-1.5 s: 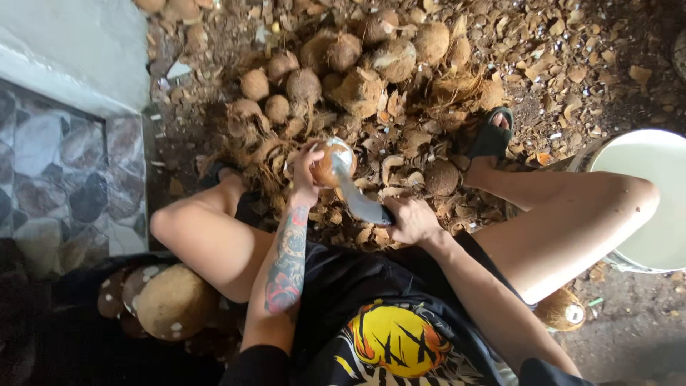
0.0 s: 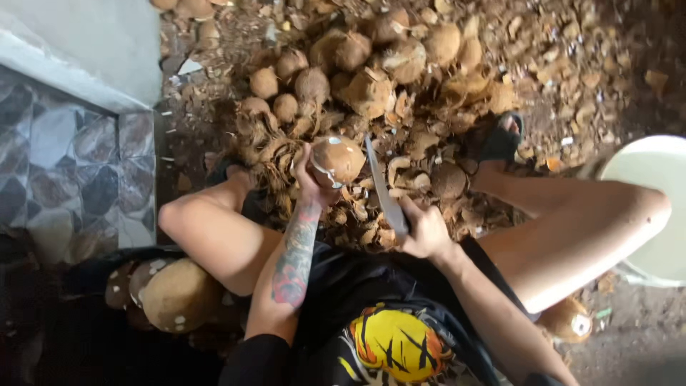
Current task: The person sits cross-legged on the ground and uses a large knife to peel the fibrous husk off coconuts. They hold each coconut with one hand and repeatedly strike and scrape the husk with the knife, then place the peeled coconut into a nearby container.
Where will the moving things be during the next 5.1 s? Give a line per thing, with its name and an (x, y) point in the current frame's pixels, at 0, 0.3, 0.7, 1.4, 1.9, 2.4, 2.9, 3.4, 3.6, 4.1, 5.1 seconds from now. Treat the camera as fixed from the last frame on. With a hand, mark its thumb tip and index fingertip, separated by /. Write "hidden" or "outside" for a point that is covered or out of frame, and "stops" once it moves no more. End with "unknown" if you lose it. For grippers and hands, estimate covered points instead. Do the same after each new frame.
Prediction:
large curved knife: (388, 198) (374, 191) (371, 189) (404, 153) (410, 107) (412, 153) stops
smooth brown coconut with white patches: (337, 161) (332, 164) (332, 164) (336, 161) (337, 177) (332, 193) (206, 187) (84, 372) (126, 369) (178, 353) hidden
left hand: (306, 144)/(325, 142) (307, 157)/(329, 160) (303, 158)/(328, 158) (309, 149)/(326, 151) (319, 160)/(328, 171) (313, 175)/(320, 183) (171, 186)/(189, 174) outside/(62, 367) outside/(121, 380) outside/(183, 358) (24, 318)/(31, 320)
right hand: (394, 237)/(396, 224) (384, 233)/(389, 228) (386, 229)/(381, 214) (396, 199)/(403, 193) (402, 137)/(418, 129) (402, 164)/(406, 161) (207, 182)/(220, 164) (97, 352)/(98, 345) (126, 370)/(132, 359) (129, 338)/(141, 322) (98, 227)/(71, 232)

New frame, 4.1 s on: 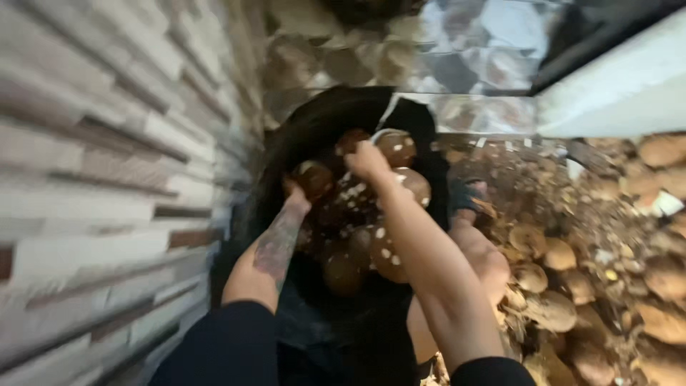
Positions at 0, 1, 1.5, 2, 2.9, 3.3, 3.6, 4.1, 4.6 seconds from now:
left hand: (279, 171)/(303, 181) (402, 99)/(388, 90) (653, 281)/(633, 254) outside/(596, 352) outside (579, 370)/outside outside (566, 364)/(556, 380) (562, 382)/outside
right hand: (347, 159)/(353, 160) (496, 184)/(495, 163) outside outside outside outside outside outside outside

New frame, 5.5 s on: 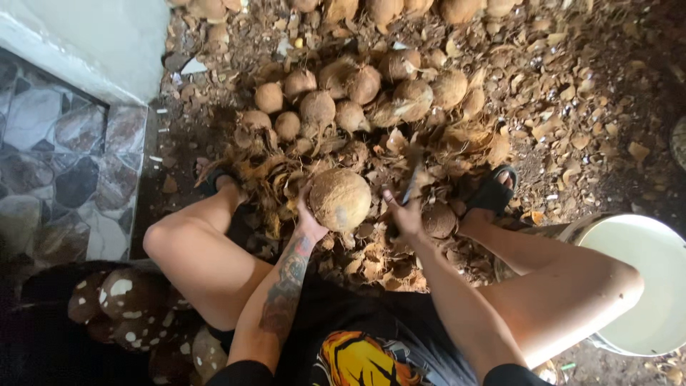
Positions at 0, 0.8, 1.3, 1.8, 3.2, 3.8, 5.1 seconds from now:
large curved knife: (412, 178) (383, 169) (393, 181) (423, 171) (482, 328) (468, 288) (379, 228)
large fibrous tan coconut: (340, 199) (333, 202) (335, 206) (324, 184) (335, 193) (339, 196) (344, 202)
left hand: (313, 183)/(334, 184) (309, 197)/(326, 194) (305, 192)/(331, 201) (292, 177)/(305, 177) (307, 188)/(324, 187) (315, 185)/(328, 182) (320, 194)/(330, 192)
right hand: (387, 187)/(392, 199) (353, 211)/(367, 216) (366, 207)/(375, 214) (378, 237)/(390, 240) (390, 317)/(395, 322) (379, 302)/(383, 306) (376, 297)/(379, 304)

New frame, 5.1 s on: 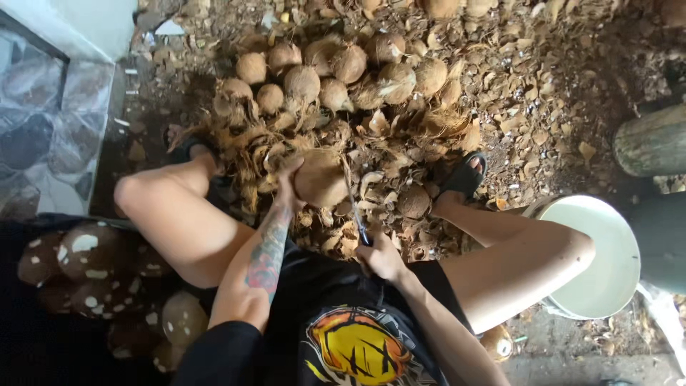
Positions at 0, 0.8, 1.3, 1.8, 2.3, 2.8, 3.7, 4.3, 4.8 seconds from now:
large curved knife: (355, 206) (376, 213) (388, 194) (362, 202) (407, 171) (391, 201) (389, 203) (354, 203) (403, 180)
large fibrous tan coconut: (322, 178) (324, 174) (314, 162) (324, 173) (323, 170) (309, 168) (314, 170) (318, 169) (324, 171)
left hand: (304, 157)/(313, 157) (304, 142)/(317, 143) (274, 151)/(291, 134) (303, 150)/(321, 159) (318, 154)/(324, 137) (277, 148)/(299, 146) (281, 149)/(306, 148) (293, 153)/(305, 153) (296, 157)/(311, 152)
right hand: (356, 257)/(359, 264) (374, 261)/(377, 265) (377, 247)/(375, 259) (360, 257)/(368, 269) (361, 239)/(364, 238) (379, 241)/(377, 258) (377, 267)/(384, 271) (352, 256)/(360, 272) (357, 261)/(363, 265)

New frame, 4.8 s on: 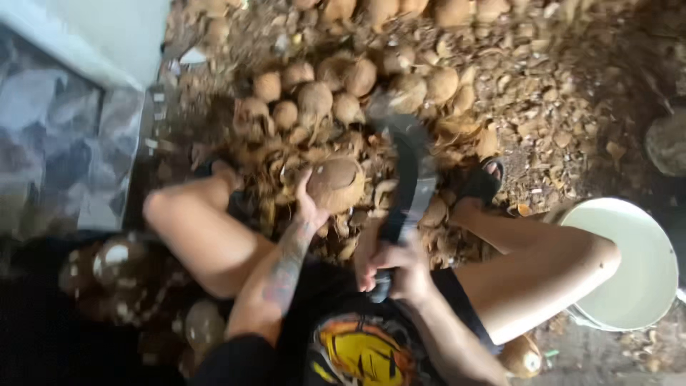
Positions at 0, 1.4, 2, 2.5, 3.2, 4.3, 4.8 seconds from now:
large curved knife: (409, 188) (496, 263) (540, 264) (371, 208) (397, 234) (399, 195) (464, 290)
left hand: (309, 173)/(323, 167) (312, 165)/(328, 170) (302, 165)/(323, 167) (317, 163)/(336, 157) (316, 176)/(329, 174) (304, 163)/(330, 161) (315, 173)/(324, 173)
right hand: (369, 271)/(376, 275) (397, 253)/(401, 251) (410, 265)/(416, 264) (381, 269)/(389, 273) (387, 248)/(387, 242) (397, 246)/(402, 253) (392, 248)/(391, 233)

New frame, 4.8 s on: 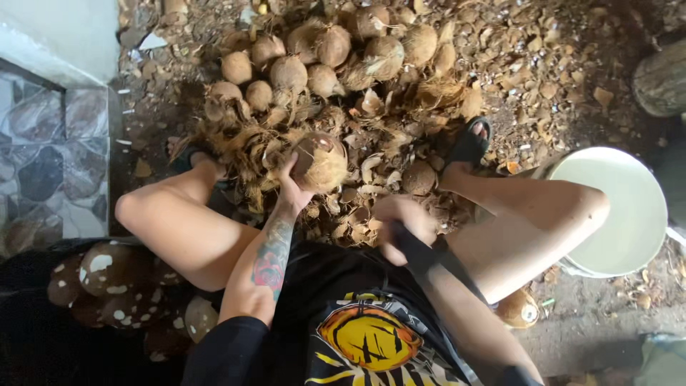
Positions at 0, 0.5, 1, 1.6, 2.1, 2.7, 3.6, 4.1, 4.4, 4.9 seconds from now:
large curved knife: (450, 263) (386, 181) (356, 193) (435, 280) (398, 161) (344, 195) (371, 162) (361, 191) (415, 151) (374, 194)
large fibrous tan coconut: (318, 162) (314, 154) (311, 154) (313, 162) (311, 159) (314, 156) (312, 144) (316, 153) (317, 178) (316, 158)
left hand: (297, 155)/(307, 154) (271, 132)/(303, 126) (272, 147)/(290, 140) (277, 154)/(301, 148) (271, 141)/(303, 134) (287, 140)/(301, 145) (275, 136)/(302, 141) (282, 150)/(303, 153) (297, 155)/(318, 161) (282, 155)/(302, 150)
right hand: (377, 226)/(375, 212) (378, 223)/(379, 233) (358, 236)/(363, 253) (377, 227)/(372, 219) (387, 214)/(387, 221) (348, 231)/(356, 220) (367, 216)/(370, 228) (359, 230)/(365, 238) (395, 204)/(400, 215) (368, 230)/(371, 245)

